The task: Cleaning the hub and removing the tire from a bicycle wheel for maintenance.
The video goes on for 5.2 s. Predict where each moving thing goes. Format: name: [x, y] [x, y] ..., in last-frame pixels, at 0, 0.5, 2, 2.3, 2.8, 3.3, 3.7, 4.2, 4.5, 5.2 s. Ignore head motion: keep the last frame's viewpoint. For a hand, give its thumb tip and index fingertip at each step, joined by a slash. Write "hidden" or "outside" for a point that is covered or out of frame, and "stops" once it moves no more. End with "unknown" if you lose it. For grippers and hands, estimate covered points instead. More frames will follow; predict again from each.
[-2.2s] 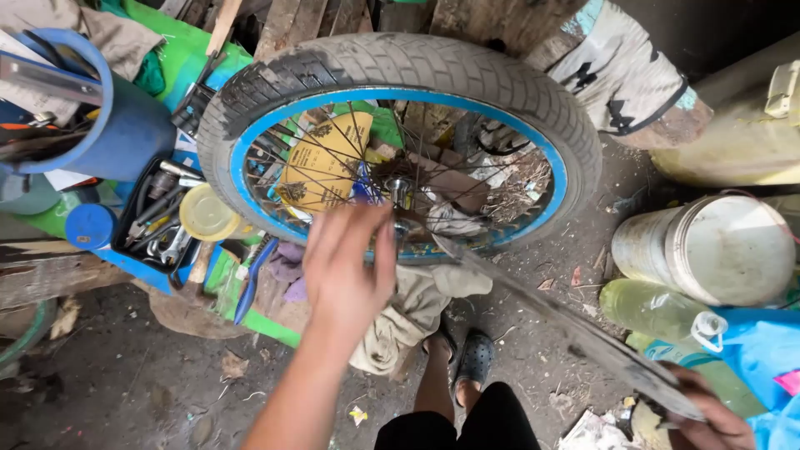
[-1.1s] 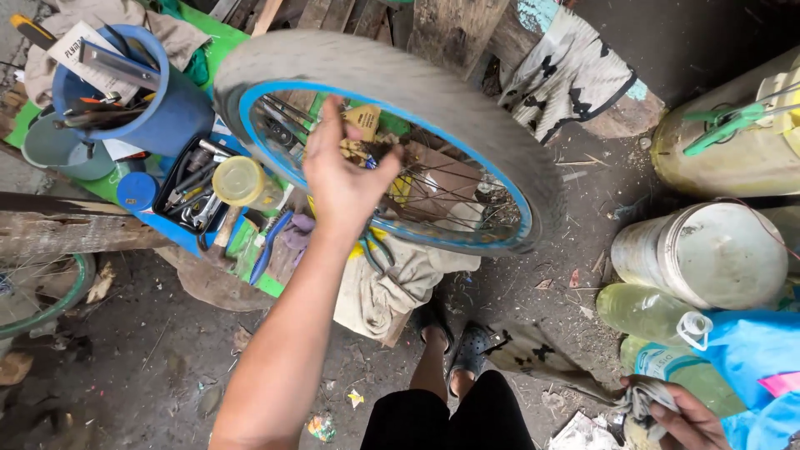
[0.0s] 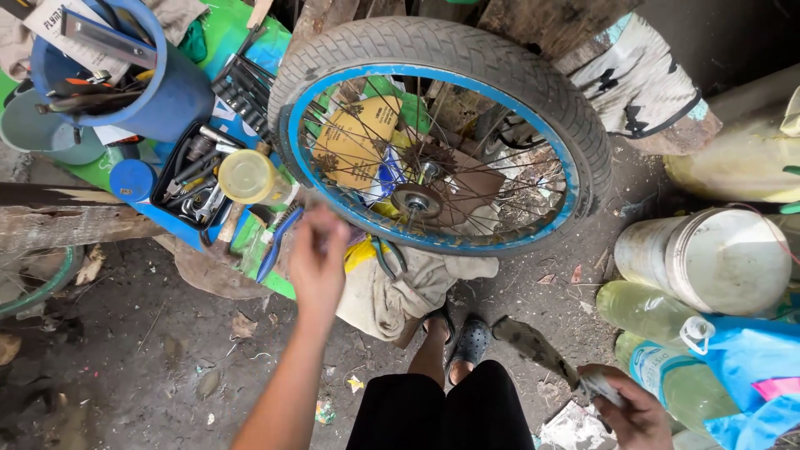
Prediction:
dirty grey patterned rag: [556, 359] [528, 380] [429, 295] [353, 249] [370, 238] [378, 240] [389, 248] [390, 257] [389, 250] [353, 265]
left hand: [348, 231]/[333, 219] outside [337, 242]/[344, 240] [356, 189]/[379, 172] [388, 214]/[409, 167] [410, 202]/[407, 151] [406, 204]/[412, 152] [420, 203]/[402, 165] [389, 196]/[381, 168] [324, 271]/[332, 266]
right hand: [592, 399]/[584, 374] [562, 414]/[544, 406] [463, 364]/[463, 338] [348, 329]/[326, 320] [365, 307]/[348, 297] [375, 309]/[358, 290] [388, 312]/[371, 296] [399, 317]/[383, 295] [395, 327]/[388, 308] [370, 303]/[366, 272]

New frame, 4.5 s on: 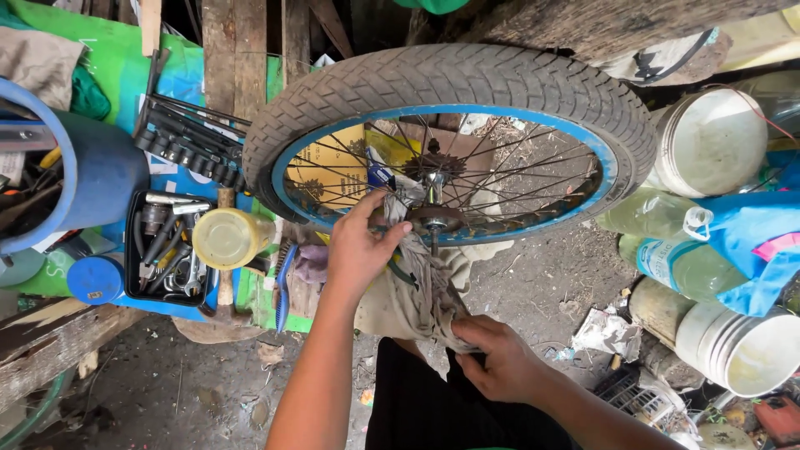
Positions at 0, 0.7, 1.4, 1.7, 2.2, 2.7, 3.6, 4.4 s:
bicycle wheel with blue rim: [446, 155] [446, 155] [446, 155] [446, 155] [453, 160] [456, 158] [463, 161] [460, 166]
dirty grey patterned rag: [425, 278] [397, 310] [588, 380] [642, 394] [459, 220] [381, 238] [371, 220] [445, 256]
left hand: [405, 221]/[382, 189] [368, 325]/[374, 316] [479, 216]/[484, 181] [435, 148]/[440, 123] [414, 113]/[387, 33] [430, 131]/[393, 85] [432, 142]/[400, 61] [422, 140]/[402, 45]
right hand: [459, 353]/[446, 338] [433, 348]/[414, 313] [593, 400]/[612, 363] [639, 404]/[652, 378] [463, 253]/[446, 211] [377, 238]/[402, 239] [377, 226]/[414, 207] [427, 271]/[437, 246]

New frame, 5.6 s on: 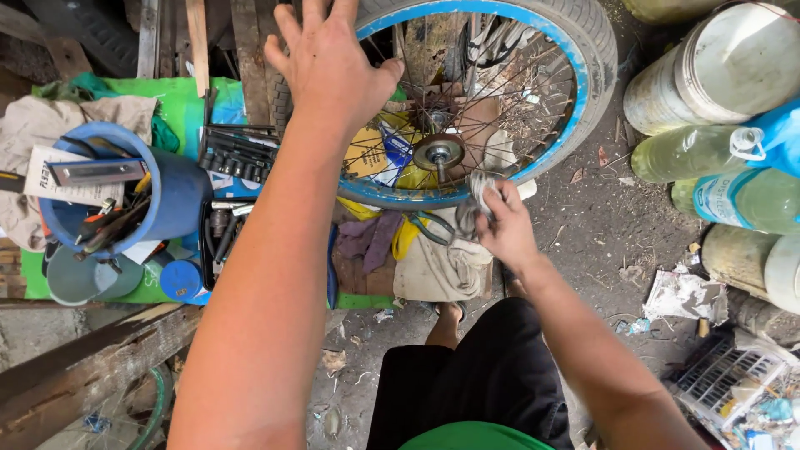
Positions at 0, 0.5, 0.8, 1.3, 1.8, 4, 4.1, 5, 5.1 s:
bicycle wheel with blue rim: [445, 95] [442, 94] [443, 96] [444, 100] [448, 101] hidden [440, 94] [443, 116] [451, 130]
dirty grey patterned rag: [475, 202] [467, 162] [447, 153] [454, 161] [391, 176] [488, 223] [536, 242] [751, 285] [755, 299]
left hand: [398, 61]/outside [396, 59]/[366, 13] unknown
right hand: [482, 213]/[478, 188] [483, 163]/[482, 154] [454, 163]/[439, 154] [450, 180]/[448, 156] [396, 172]/[429, 162] [502, 220]/[498, 203] [571, 230]/[550, 222] [773, 265]/[742, 265] [774, 273]/[740, 273]

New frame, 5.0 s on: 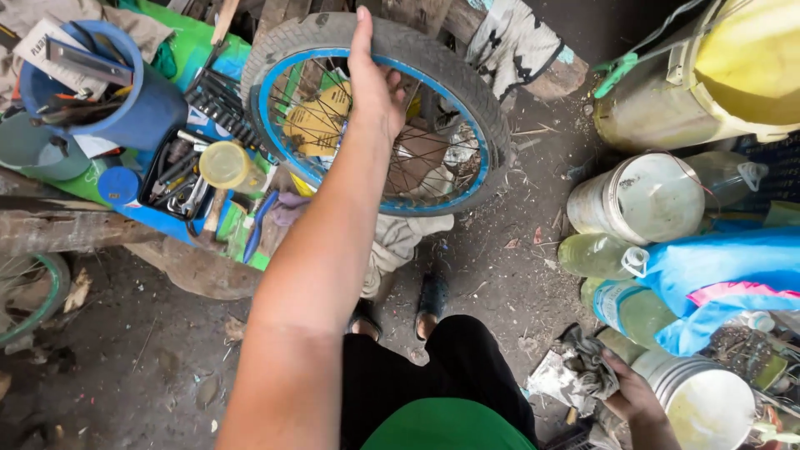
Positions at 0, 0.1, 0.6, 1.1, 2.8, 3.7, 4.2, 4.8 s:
bicycle wheel with blue rim: [375, 122] [374, 133] [328, 207] [256, 222] [377, 120] [392, 123] stops
dirty grey patterned rag: [585, 363] [582, 373] [564, 395] [561, 400] [442, 371] [386, 245] [396, 245] [398, 211]
left hand: [361, 19]/[390, 39] [365, 44]/[389, 57] [272, 144]/[317, 150] [223, 226]/[225, 217] [357, 92]/[346, 82] [370, 246]/[370, 243] [402, 230]/[391, 232] [378, 239]/[376, 232]
right hand: [603, 350]/[586, 346] [599, 356]/[581, 351] [576, 393]/[557, 383] [565, 386]/[547, 386] [455, 366]/[440, 344] [402, 259]/[406, 252] [396, 263]/[400, 253] [403, 209]/[414, 191]

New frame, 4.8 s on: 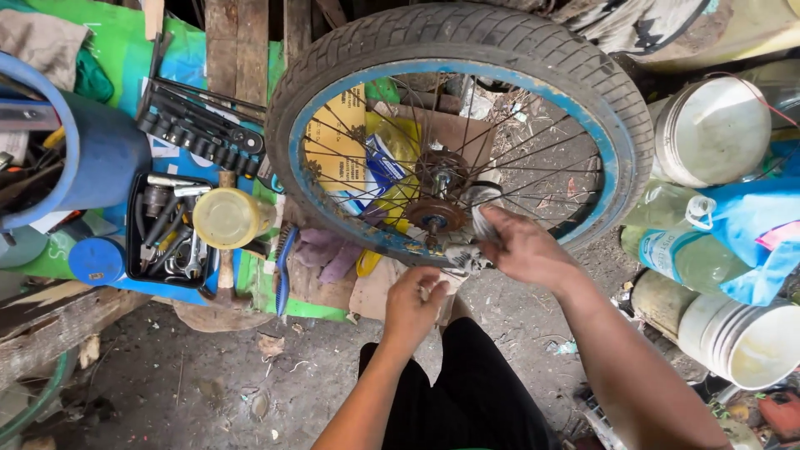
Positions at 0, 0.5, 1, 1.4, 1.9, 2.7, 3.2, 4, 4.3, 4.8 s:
bicycle wheel with blue rim: [455, 150] [448, 143] [450, 143] [451, 143] [452, 145] [455, 147] [454, 152] [451, 149] [451, 150] [439, 152]
dirty grey patterned rag: [465, 250] [466, 231] [469, 231] [466, 234] [463, 239] [474, 235] [481, 244] [506, 218] [507, 224] [539, 232]
left hand: [445, 287]/[438, 275] [419, 248]/[398, 216] [424, 245]/[399, 213] [426, 246]/[402, 215] [427, 250]/[402, 216] [424, 252]/[404, 219] [423, 252]/[402, 218] [426, 257]/[404, 218] [422, 253]/[400, 216] [357, 224]/[348, 204]
right hand: [479, 255]/[482, 221] [465, 236]/[458, 230] [460, 247]/[467, 226] [458, 244]/[452, 221] [453, 242]/[464, 240] [466, 248]/[463, 217] [489, 257]/[488, 233] [515, 222]/[506, 224] [501, 233]/[486, 233] [551, 228]/[555, 210]

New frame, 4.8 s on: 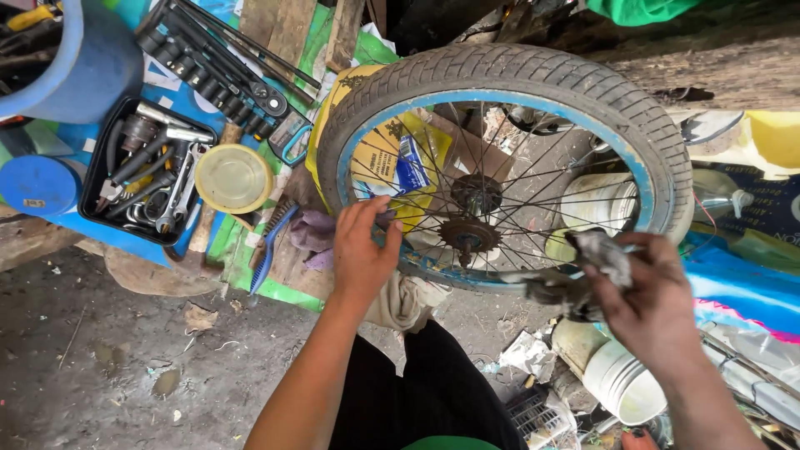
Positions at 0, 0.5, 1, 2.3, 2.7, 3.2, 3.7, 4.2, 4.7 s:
bicycle wheel with blue rim: [498, 175] [500, 173] [536, 215] [514, 161] stops
dirty grey patterned rag: [578, 273] [544, 206] [590, 249] [578, 273] [553, 258] [517, 245] [517, 254] [515, 246] [513, 265]
left hand: [397, 222]/[390, 199] [407, 164]/[403, 162] [454, 202]/[468, 209] [520, 277]/[514, 268] [505, 305]/[500, 294] [501, 297]/[493, 287] [513, 296]/[507, 286] [506, 289]/[500, 281] [515, 287]/[509, 277]
right hand: [592, 272]/[597, 256] [568, 220]/[551, 180] [607, 247]/[595, 236] [583, 268]/[591, 276] [566, 282]/[588, 242] [544, 267]/[527, 220] [553, 255]/[531, 234] [546, 264]/[553, 248] [527, 263]/[509, 261]

